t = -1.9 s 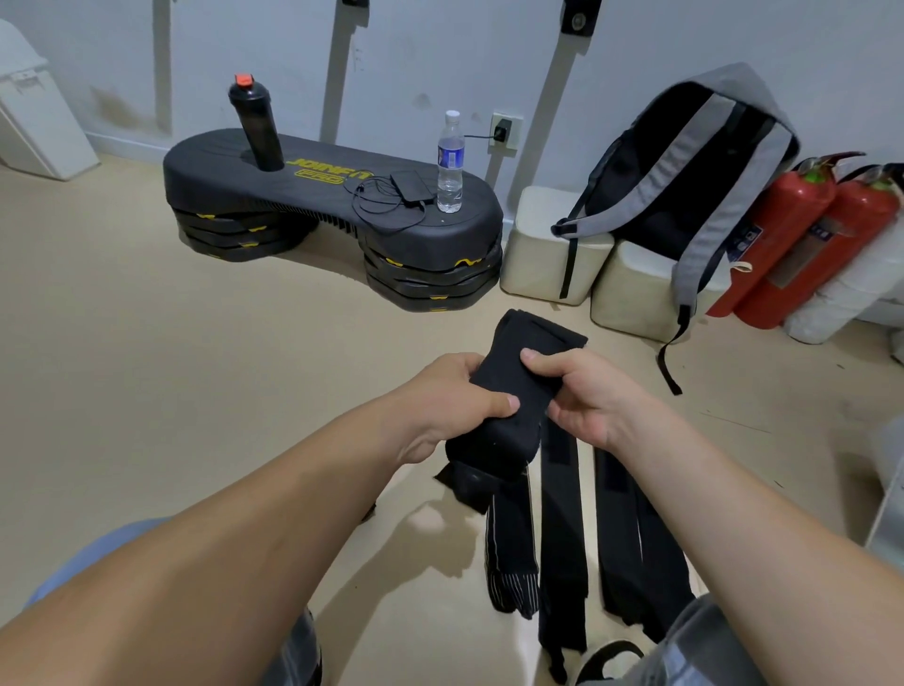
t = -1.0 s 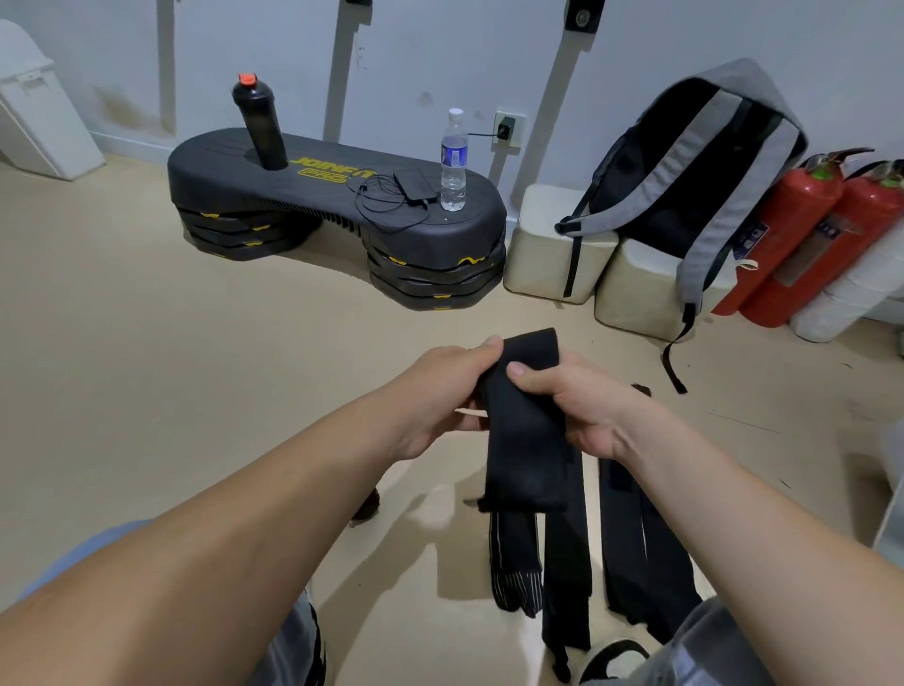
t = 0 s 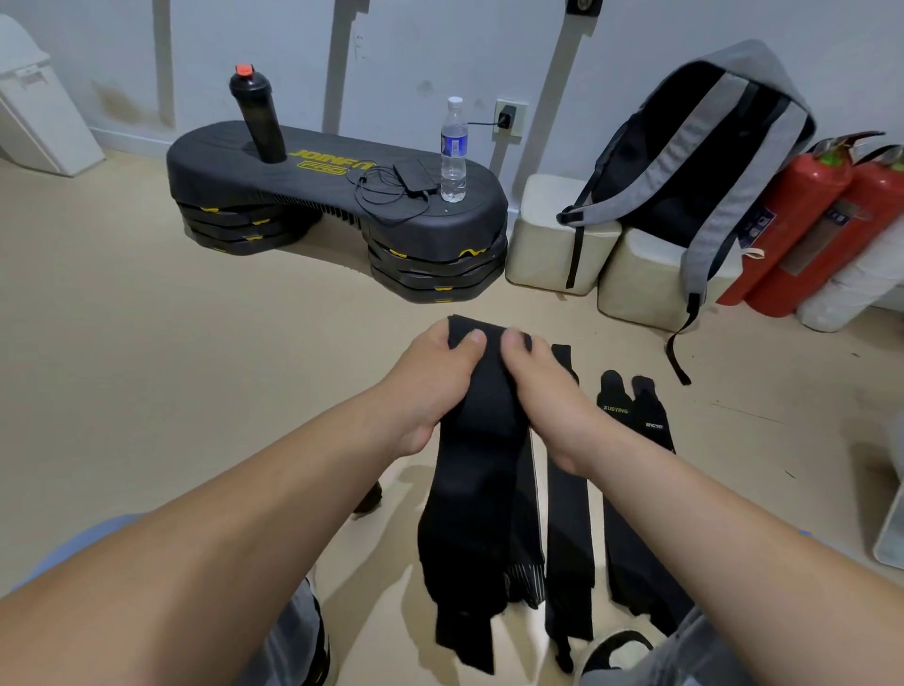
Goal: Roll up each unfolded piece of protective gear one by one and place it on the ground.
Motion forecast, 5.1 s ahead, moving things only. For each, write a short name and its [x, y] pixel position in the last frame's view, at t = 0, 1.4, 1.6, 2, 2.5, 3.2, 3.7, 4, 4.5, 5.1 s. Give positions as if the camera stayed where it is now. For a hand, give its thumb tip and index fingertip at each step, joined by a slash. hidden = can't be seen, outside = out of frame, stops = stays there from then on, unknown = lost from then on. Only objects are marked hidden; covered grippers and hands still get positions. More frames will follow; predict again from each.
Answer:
black XTEP wrist wrap: [475, 474] [498, 409] [498, 408] [484, 436] [504, 405] [478, 425] [492, 398] [489, 418] [496, 430] [478, 427]
left hand: [479, 334]/[492, 334] [471, 310]/[475, 325] [478, 326]/[470, 334] [461, 320]/[474, 290] [481, 322]/[482, 295] [458, 306]/[464, 330] [480, 308]/[485, 337] [484, 304]/[489, 344] [500, 331]/[489, 350] [482, 333]/[476, 347]
right hand: [509, 326]/[493, 346] [508, 316]/[491, 329] [505, 327]/[491, 337] [518, 321]/[496, 327] [513, 326]/[490, 333] [523, 322]/[510, 295] [500, 322]/[503, 304] [504, 319]/[513, 327] [507, 312]/[513, 331] [495, 352]/[487, 344]

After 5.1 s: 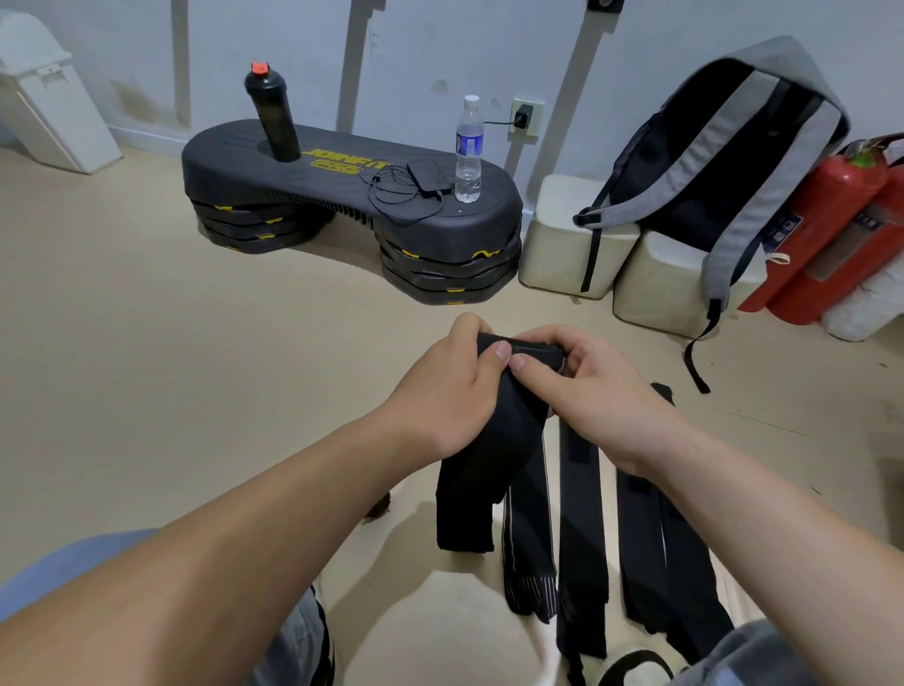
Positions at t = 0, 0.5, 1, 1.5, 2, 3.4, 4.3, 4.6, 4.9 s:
black XTEP wrist wrap: [494, 438] [506, 433] [492, 438] [515, 423] [508, 432] [527, 438] [526, 423] [508, 417] [526, 401]
left hand: [501, 339]/[493, 354] [495, 319]/[523, 360] [497, 338]/[511, 348] [501, 337]/[511, 337] [504, 359]/[527, 341] [495, 310]/[531, 349] [507, 305]/[517, 342] [516, 324]/[513, 318] [524, 321]/[516, 314]
right hand: [514, 360]/[506, 351] [522, 363]/[510, 348] [514, 349]/[503, 338] [525, 345]/[510, 352] [537, 331]/[492, 351] [521, 362]/[512, 342] [524, 361]/[524, 329] [551, 300]/[497, 335] [533, 335]/[528, 316]

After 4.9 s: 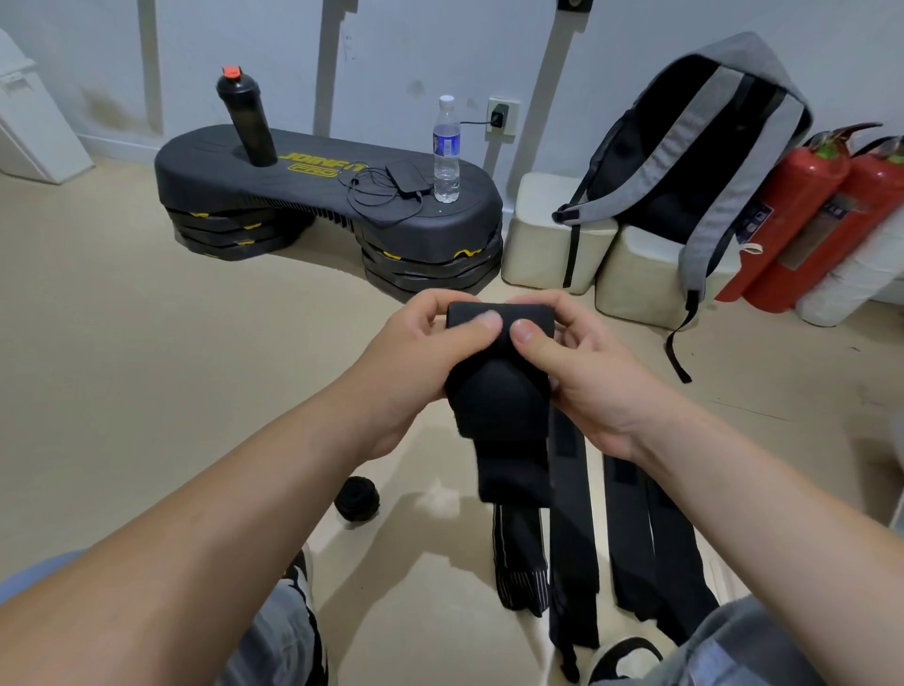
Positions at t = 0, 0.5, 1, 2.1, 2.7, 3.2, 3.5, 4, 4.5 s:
black XTEP wrist wrap: [504, 396] [487, 415] [518, 412] [500, 424] [511, 444] [505, 406] [499, 398] [495, 377] [503, 394]
left hand: [499, 317]/[492, 310] [500, 326]/[494, 318] [507, 315]/[516, 326] [498, 321]/[494, 310] [468, 309]/[491, 337] [494, 335]/[487, 315] [494, 362]/[485, 311] [505, 334]/[490, 332] [501, 336]/[480, 336]
right hand: [509, 330]/[503, 311] [525, 293]/[480, 327] [515, 320]/[507, 321] [534, 306]/[465, 347] [503, 336]/[484, 341] [515, 307]/[473, 332] [505, 338]/[487, 335] [514, 384]/[488, 316] [509, 317]/[481, 344]

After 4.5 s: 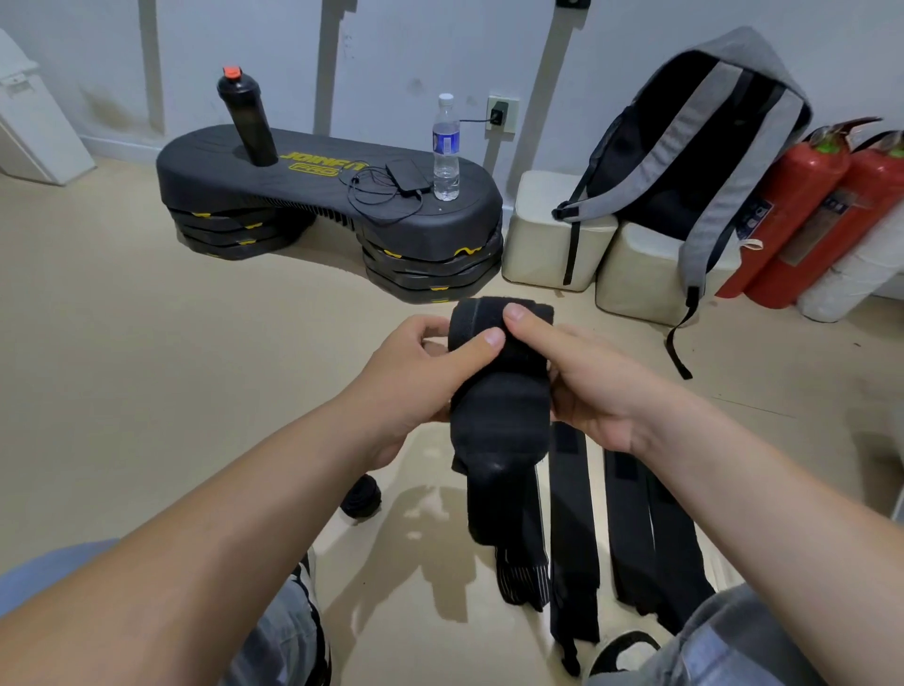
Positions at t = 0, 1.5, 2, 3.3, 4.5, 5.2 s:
black XTEP wrist wrap: [500, 389] [508, 355] [485, 365] [543, 383] [400, 534] [382, 527]
left hand: [498, 331]/[477, 332] [492, 332]/[492, 363] [493, 323]/[505, 357] [576, 419]/[544, 360] [407, 552]/[380, 526] [378, 538]/[364, 519]
right hand: [505, 313]/[479, 340] [501, 343]/[504, 314] [482, 411]/[483, 326] [538, 394]/[544, 348] [458, 520]/[467, 525] [472, 535]/[471, 552]

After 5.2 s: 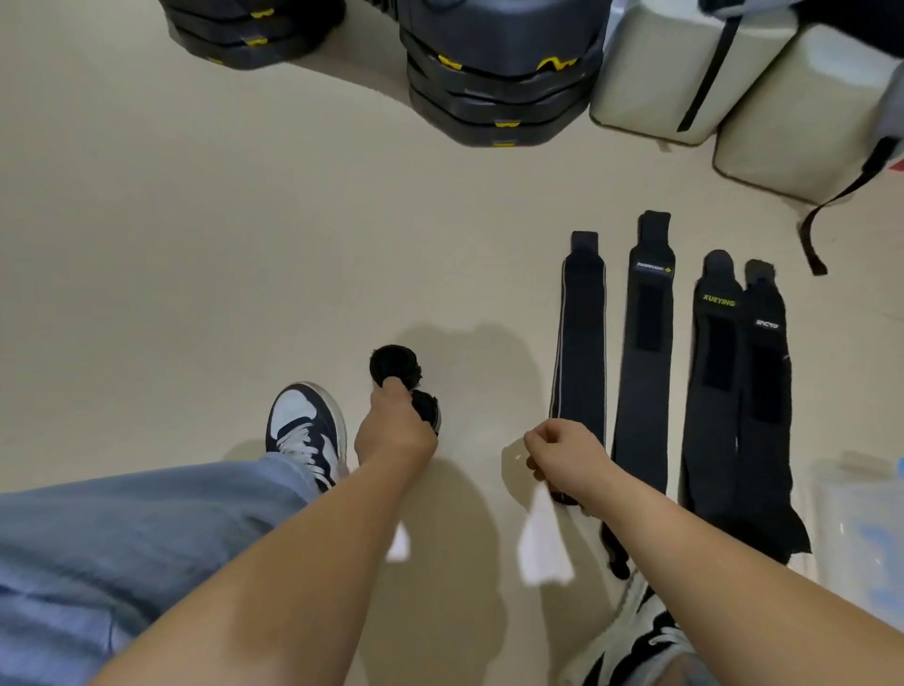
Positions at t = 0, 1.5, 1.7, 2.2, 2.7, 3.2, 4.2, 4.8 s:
black wrist wrap with gray stripes: [581, 361] [588, 361] [585, 363] [600, 365] [655, 365] [679, 316] [650, 269] [711, 319]
left hand: [419, 423]/[403, 401] [558, 435]/[559, 436] [561, 438]/[558, 444] [591, 391]/[602, 389] [690, 271]/[629, 201] [691, 221]/[710, 214] [699, 156]/[694, 159] [683, 136]/[718, 125]
right hand: [535, 435]/[530, 453] [587, 450]/[593, 459] [590, 447]/[581, 461] [628, 399]/[620, 407] [734, 285]/[792, 303] [786, 200]/[787, 186] [747, 181]/[752, 171] [784, 135]/[784, 139]

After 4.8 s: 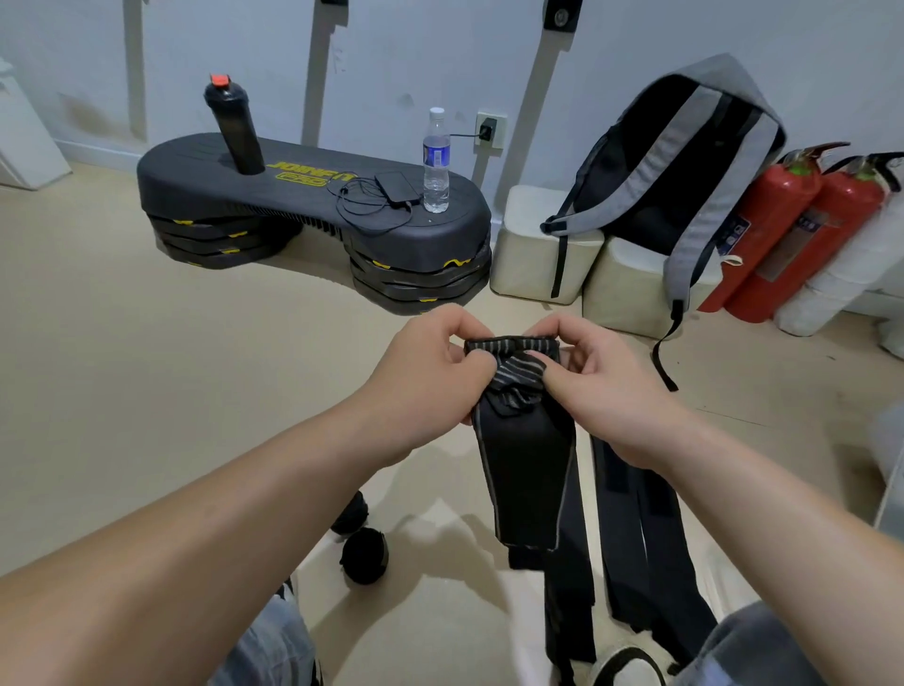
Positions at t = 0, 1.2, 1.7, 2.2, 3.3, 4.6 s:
black wrist wrap with gray stripes: [521, 446] [502, 431] [526, 426] [515, 434] [495, 429] [520, 416]
left hand: [476, 359]/[490, 354] [503, 346]/[521, 365] [507, 354]/[519, 354] [502, 343]/[517, 365] [504, 335]/[513, 347] [527, 332]/[527, 345]
right hand: [524, 354]/[521, 358] [546, 353]/[520, 345] [544, 364]/[522, 365] [546, 352]/[521, 344] [536, 345]/[509, 354] [543, 328]/[494, 348]

